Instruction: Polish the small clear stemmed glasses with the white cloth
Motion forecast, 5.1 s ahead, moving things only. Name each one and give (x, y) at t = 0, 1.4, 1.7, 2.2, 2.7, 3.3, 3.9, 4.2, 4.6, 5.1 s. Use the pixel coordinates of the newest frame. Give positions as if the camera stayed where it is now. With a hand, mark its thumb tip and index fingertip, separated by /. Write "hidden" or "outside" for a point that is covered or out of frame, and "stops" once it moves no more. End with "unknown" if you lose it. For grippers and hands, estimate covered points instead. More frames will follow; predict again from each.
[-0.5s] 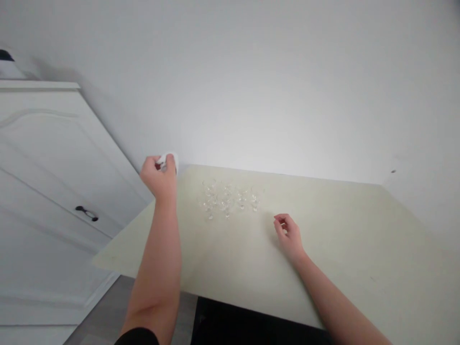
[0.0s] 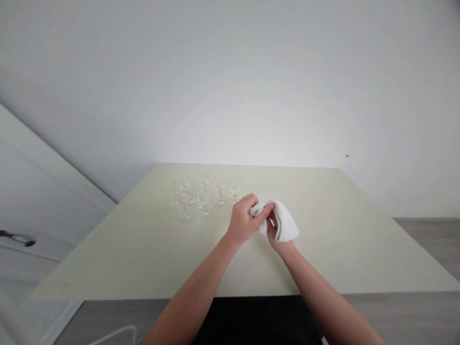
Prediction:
white cloth: (282, 218) (266, 225) (264, 208) (266, 215) (275, 210) (273, 209) (272, 209) (268, 218) (267, 214) (270, 219)
small clear stemmed glass: (234, 192) (234, 192) (234, 192) (234, 192) (235, 191) (262, 201) (263, 209) (263, 213) (263, 212) (266, 208)
left hand: (271, 208)/(256, 216) (269, 220)/(264, 222) (279, 241)/(282, 227) (246, 206)/(243, 211) (240, 200)/(232, 195) (259, 213)/(257, 210) (257, 218)/(258, 213) (252, 211)/(247, 214) (250, 210)/(247, 213) (247, 211)/(245, 212)
right hand: (260, 215)/(259, 212) (257, 220)/(256, 223) (264, 214)/(254, 217) (280, 197)/(274, 202) (294, 194)/(283, 196) (276, 208)/(278, 200) (270, 210)/(272, 208) (268, 222)/(268, 205) (270, 210)/(274, 201) (283, 197)/(270, 202)

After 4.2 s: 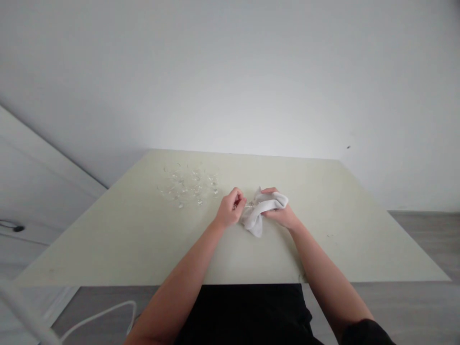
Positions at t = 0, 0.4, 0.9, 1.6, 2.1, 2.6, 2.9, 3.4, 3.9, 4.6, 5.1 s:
small clear stemmed glass: (257, 203) (258, 201) (260, 197) (251, 206) (256, 197) (253, 197) (248, 185) (259, 200) (259, 204) (253, 204) (254, 197)
left hand: (247, 201)/(241, 203) (245, 199)/(241, 202) (241, 200)/(239, 202) (239, 197)/(239, 199) (236, 197)/(237, 200) (233, 195)/(234, 198) (229, 187)/(229, 195) (255, 206)/(253, 205) (251, 211)/(250, 209) (241, 201)/(239, 205) (235, 196)/(235, 200)
right hand: (262, 212)/(263, 194) (264, 200)/(270, 191) (279, 187)/(265, 192) (259, 200)/(260, 203) (283, 190)/(277, 191) (263, 198)/(264, 189) (274, 191)/(269, 190) (265, 198)/(267, 195) (267, 200)/(268, 199) (257, 208)/(261, 196) (283, 191)/(264, 188)

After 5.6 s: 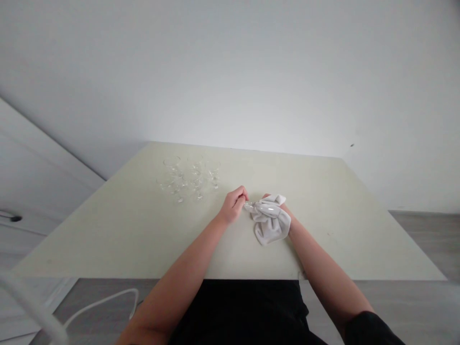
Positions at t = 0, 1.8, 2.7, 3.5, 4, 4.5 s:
white cloth: (272, 222) hidden (256, 226) (257, 220) (257, 217) (256, 221)
small clear stemmed glass: (263, 208) (263, 184) (245, 194) (248, 191) stops
left hand: (245, 198)/(246, 202) (255, 194)/(250, 194) (242, 192)/(245, 185) (245, 193)/(247, 181) (247, 196)/(250, 185) (250, 199)/(256, 191)

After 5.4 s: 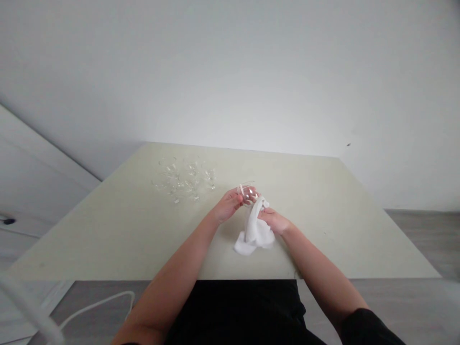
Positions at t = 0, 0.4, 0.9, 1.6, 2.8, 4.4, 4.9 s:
white cloth: (256, 229) (264, 199) (263, 203) hidden (290, 194) hidden (279, 210)
small clear stemmed glass: (249, 195) (247, 188) (248, 189) (239, 182) (301, 176) (294, 172) (294, 172)
small clear stemmed glass: (211, 176) (211, 176) (211, 176) (211, 176) (211, 176) (213, 178) (237, 199)
left hand: (243, 198)/(255, 191) (248, 191)/(249, 178) (254, 199)/(251, 180) (246, 188)/(239, 174) (258, 212)/(257, 207) (225, 180)/(226, 178) (237, 190)/(237, 189)
right hand: (253, 214)/(252, 220) (255, 202)/(253, 193) (259, 195)/(258, 193) unknown

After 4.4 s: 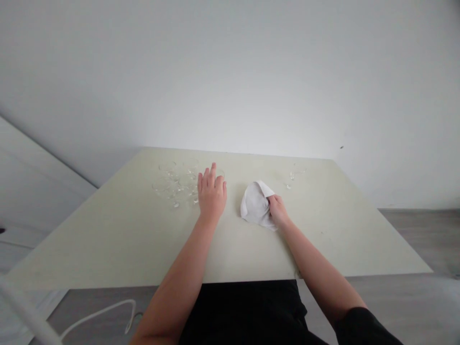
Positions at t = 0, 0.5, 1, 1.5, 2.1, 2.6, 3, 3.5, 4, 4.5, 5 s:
white cloth: hidden (279, 211) (268, 197) (254, 210) (253, 210) (266, 196) (260, 207) (264, 213) (260, 206) stops
small clear stemmed glass: (213, 182) (238, 202) (241, 219) (240, 217) (245, 214) (259, 192) (253, 198) (255, 204) (253, 201) stops
left hand: (226, 183)/(226, 182) (238, 193)/(238, 192) (253, 202)/(255, 191) unknown

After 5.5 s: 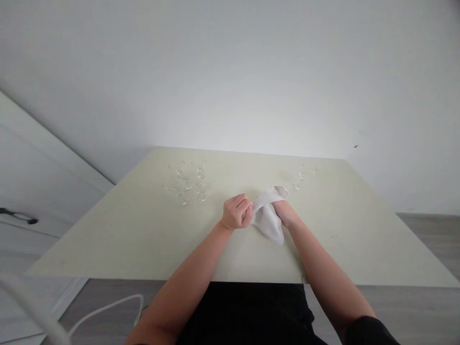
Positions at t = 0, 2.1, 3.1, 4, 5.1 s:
white cloth: (269, 213) (273, 226) (265, 205) (261, 227) (268, 236)
small clear stemmed glass: (260, 207) (262, 208) (272, 185) (250, 194) (253, 200)
left hand: (253, 209)/(250, 211) (237, 187)/(240, 201) (259, 199)/(258, 201) (250, 199)/(254, 186) (246, 204)/(259, 193)
right hand: (264, 196)/(262, 197) (256, 211)/(257, 213) (262, 193)/(257, 193) (250, 216)/(255, 221) (257, 227)/(255, 230)

